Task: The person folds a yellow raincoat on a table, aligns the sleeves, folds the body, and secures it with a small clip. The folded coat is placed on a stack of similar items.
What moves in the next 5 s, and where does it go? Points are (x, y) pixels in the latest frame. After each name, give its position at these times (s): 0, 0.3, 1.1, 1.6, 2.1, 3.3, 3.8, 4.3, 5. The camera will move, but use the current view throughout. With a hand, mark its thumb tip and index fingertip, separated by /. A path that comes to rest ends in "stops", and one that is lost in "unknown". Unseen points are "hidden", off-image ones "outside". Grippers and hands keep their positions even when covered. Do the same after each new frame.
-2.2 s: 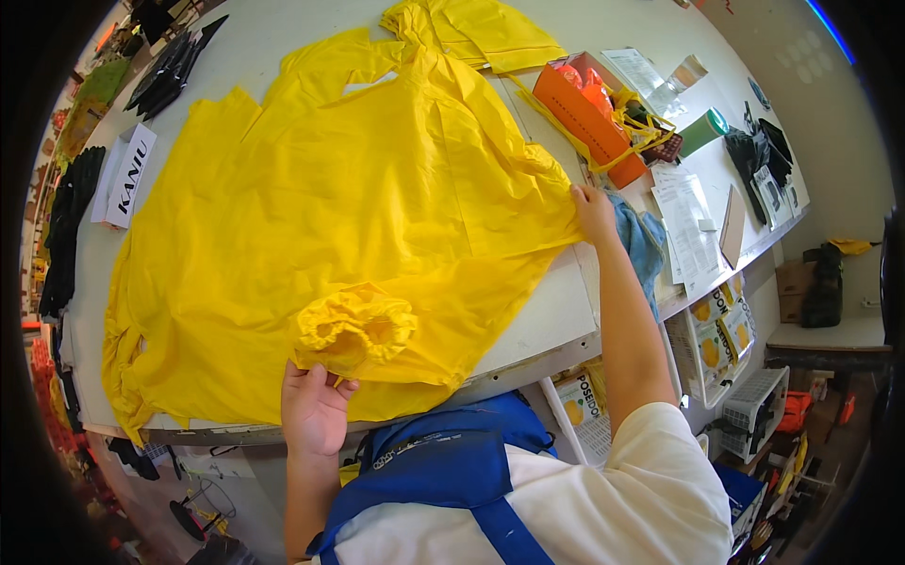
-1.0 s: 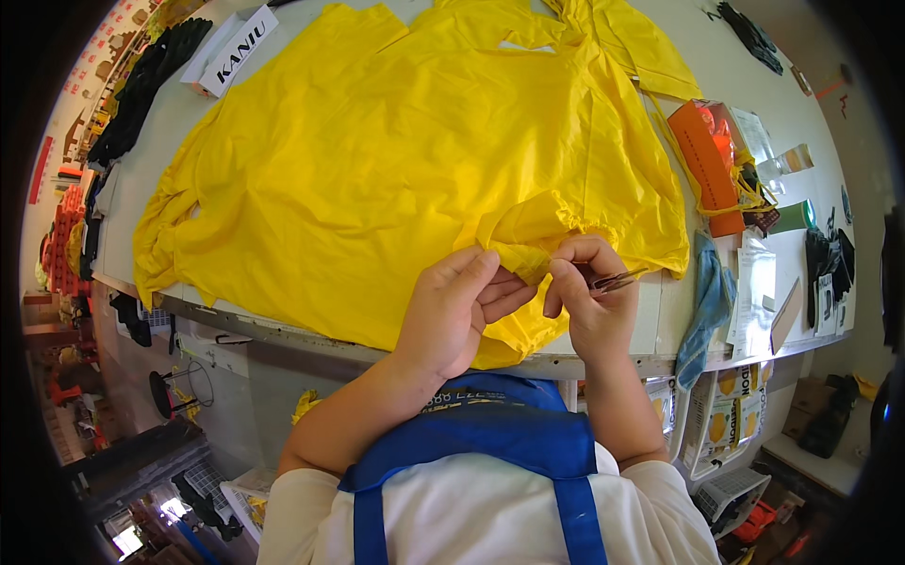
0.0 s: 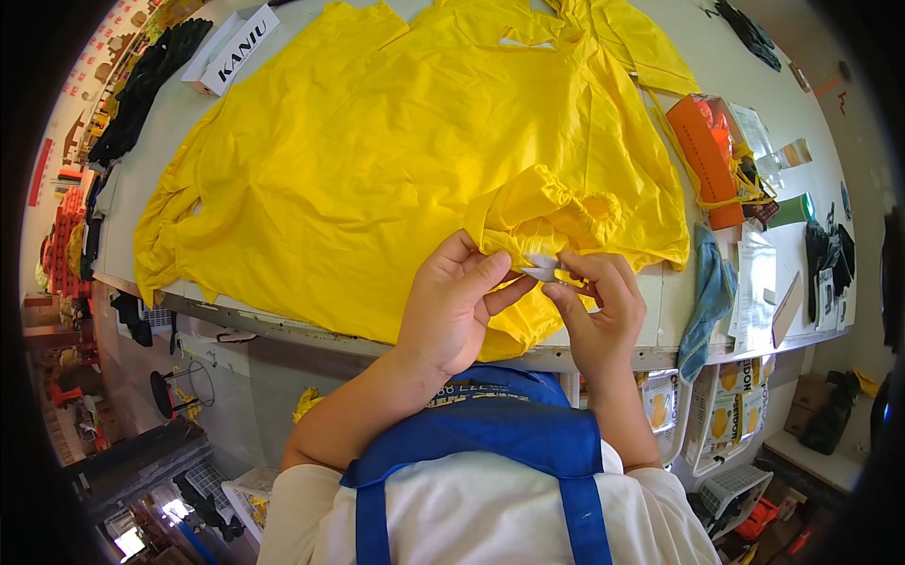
yellow raincoat: (417, 172) (419, 174) (429, 169) (431, 165) (417, 175) (371, 204) (343, 191) (316, 182) (311, 165)
small metal thread snips: (554, 271) (559, 271) (547, 273) (686, 271) (671, 288) stops
left hand: (500, 254)/(507, 235) (502, 259)/(509, 240) (511, 265)/(511, 235) (463, 248)/(474, 211) (474, 296)/(458, 243) (302, 265)/(296, 261) (280, 268)/(276, 261) (199, 242)/(194, 227) (213, 195)/(202, 173)
right hand: (545, 286)/(567, 261) (547, 288)/(565, 268) (542, 289)/(564, 269) (684, 271)/(689, 269) (503, 292)/(485, 264) (522, 344)/(490, 331) (488, 302)/(488, 268) (498, 298)/(509, 265) (496, 301)/(512, 272)

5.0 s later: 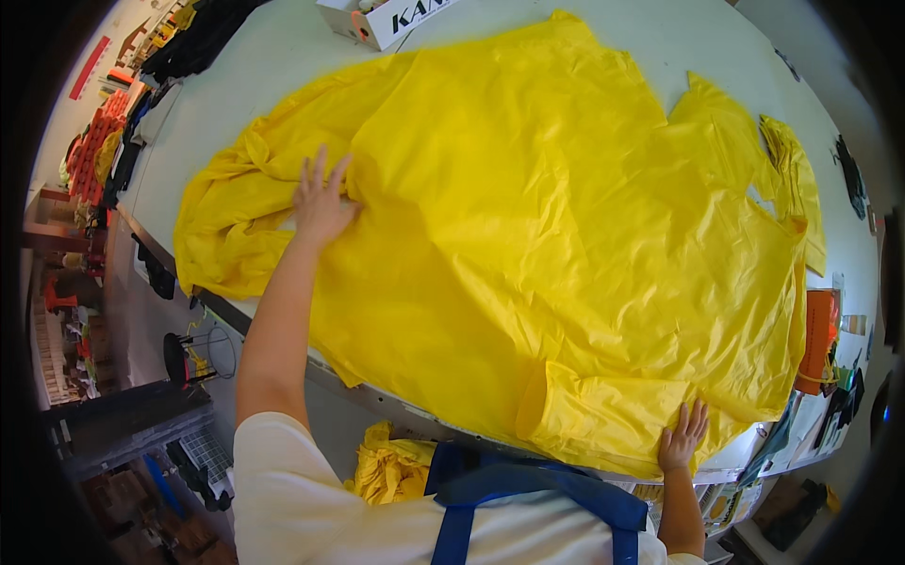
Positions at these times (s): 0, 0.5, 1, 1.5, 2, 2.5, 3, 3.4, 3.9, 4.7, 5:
yellow raincoat: (552, 240) (539, 245) (534, 261) (528, 271) (530, 301) (554, 272) (628, 320) (621, 316) (610, 349) (674, 346) (683, 351)
yellow rain pants: (254, 169) (254, 169) (243, 177) (408, 109) stops
left hand: (346, 199)/(333, 159) (305, 195)/(298, 189) (251, 213)/(241, 205) (309, 308)/(296, 298) (203, 271)/(212, 234) (434, 349)/(424, 322) (535, 409)/(548, 378) (369, 358)/(328, 358) (313, 377)/(309, 364) (600, 385)/(617, 351) (594, 381)/(611, 347)
right hand: (669, 426)/(687, 405) (670, 431)/(688, 408) (673, 425)/(691, 402) (672, 428)/(691, 403) (662, 479)/(667, 454) (668, 475)/(660, 456) (668, 481)/(666, 465) (671, 477)/(677, 462) (712, 479)/(708, 465) (753, 446)/(764, 430) (757, 433)/(759, 426)

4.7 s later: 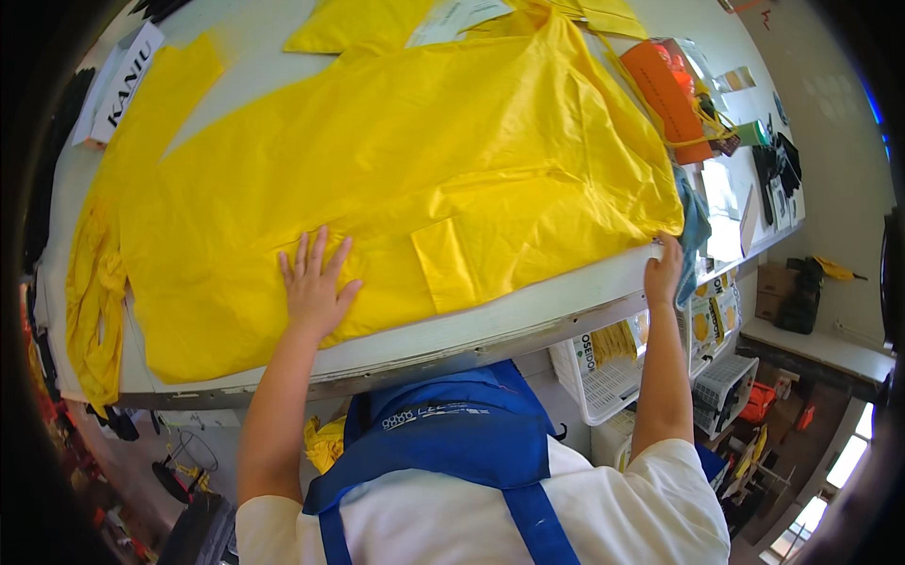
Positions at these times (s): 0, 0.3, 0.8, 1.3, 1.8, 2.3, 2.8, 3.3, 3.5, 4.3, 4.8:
yellow raincoat: (424, 198) (434, 196) (450, 206) (441, 209) (497, 191) (515, 187) (476, 204) (420, 203) (421, 201) (494, 153) (459, 178)
left hand: (355, 283)/(346, 242) (349, 283)/(340, 241) (332, 289)/(324, 248) (381, 267)/(369, 219) (548, 252)/(548, 227) (569, 289)/(591, 264) (559, 185)/(554, 163) (339, 282)/(324, 245) (434, 189)/(435, 146) (555, 1)/outside (357, 220)/(365, 221)
right hand: (660, 255)/(662, 230) (654, 238)/(650, 229) (664, 254)/(658, 247) (666, 255)/(661, 250) (657, 246)/(656, 246) (670, 252)/(668, 240) (647, 252)/(643, 237) (626, 245)/(631, 241) (617, 105)/(628, 96) (584, 152)/(597, 125) (644, 152)/(622, 143)

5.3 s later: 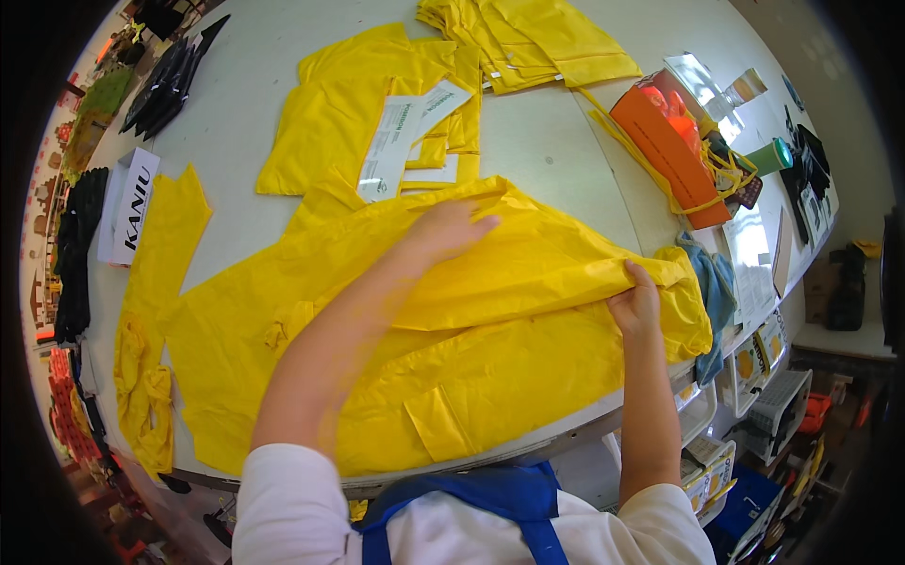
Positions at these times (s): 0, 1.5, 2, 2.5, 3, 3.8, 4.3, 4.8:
yellow raincoat: (431, 332) (295, 420) (306, 420) (289, 429) (294, 433) (446, 369) (449, 368) (378, 392)
small metal thread snips: hidden hidden hidden hidden hidden hidden (662, 323) (632, 305)
left hand: (483, 226)/(470, 214) (326, 458)/(335, 448) (380, 452)/(361, 444) (349, 471)/(346, 458) (376, 470)/(376, 458) (381, 460)/(381, 452) (414, 427)/(412, 424) (419, 433)/(419, 422)
right hand: (626, 265)/(624, 255) (434, 412)/(408, 356) (413, 392)/(445, 395) (420, 429)/(432, 416) (394, 470)/(386, 469) (679, 259)/(695, 247) (667, 334)/(668, 324) (703, 318)/(703, 318)

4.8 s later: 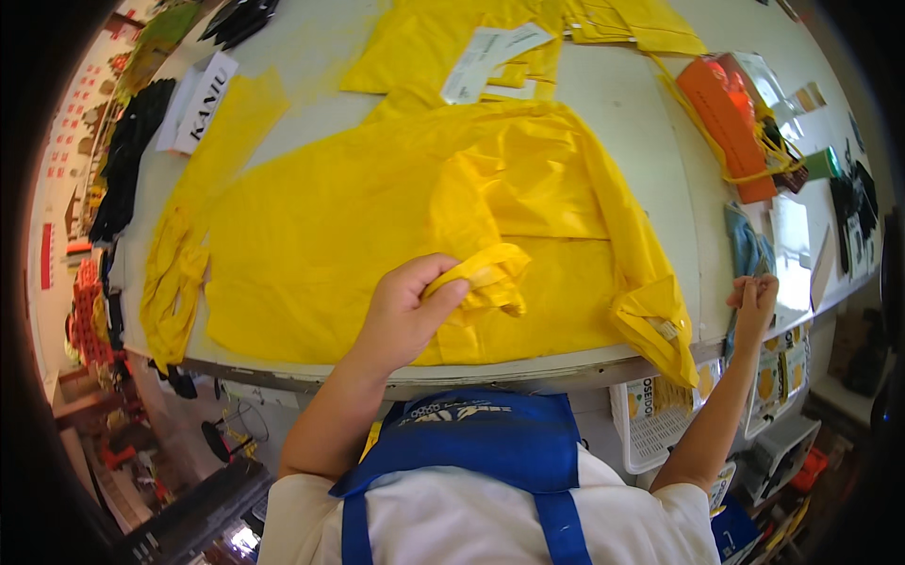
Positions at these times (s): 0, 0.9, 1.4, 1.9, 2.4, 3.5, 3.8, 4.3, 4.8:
yellow raincoat: (431, 240) (374, 257) (425, 252) (433, 242) (397, 241) (389, 222) (404, 213) (398, 227) (382, 228)
small metal thread snips: (678, 248) (603, 168) (707, 191) (707, 191) (707, 191) (707, 191) hidden hidden hidden
left hand: (461, 289)/(463, 283) (450, 311)/(448, 294) (361, 252)/(354, 240) (306, 206)/(310, 198) (307, 220)/(298, 212) (276, 209)/(283, 210) (274, 181)/(265, 158) (282, 203)/(286, 204) (327, 166)/(330, 155)
right hand: (742, 279)/(742, 279) (606, 187)/(616, 181) (615, 333)/(615, 296) (616, 152)/(614, 130) (577, 131)/(577, 125) (622, 232)/(607, 201) (678, 194)/(671, 182) (528, 138)/(527, 105) (542, 136)/(536, 110)

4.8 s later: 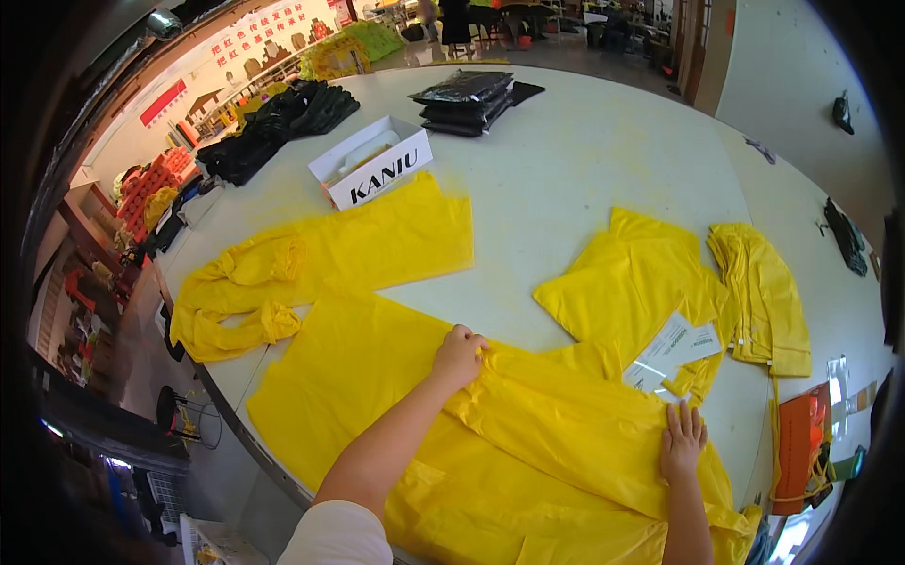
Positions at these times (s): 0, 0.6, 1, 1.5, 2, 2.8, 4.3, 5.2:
yellow raincoat: (495, 445) (476, 475) (472, 525) (551, 541) (547, 543) (494, 520) (453, 503) (647, 553)
left hand: (476, 352)/(483, 343) (381, 340)/(392, 333) (327, 504)/(332, 495) (428, 523)/(432, 491) (426, 521)/(428, 490) (466, 525)/(474, 498) (301, 452)/(303, 451) outside
right hand: (667, 432)/(674, 406) (709, 463)/(716, 456) outside (726, 534)/(742, 504) (725, 526)/(739, 508) (574, 544)/(607, 517) (496, 560)/(549, 529) outside/(496, 557)

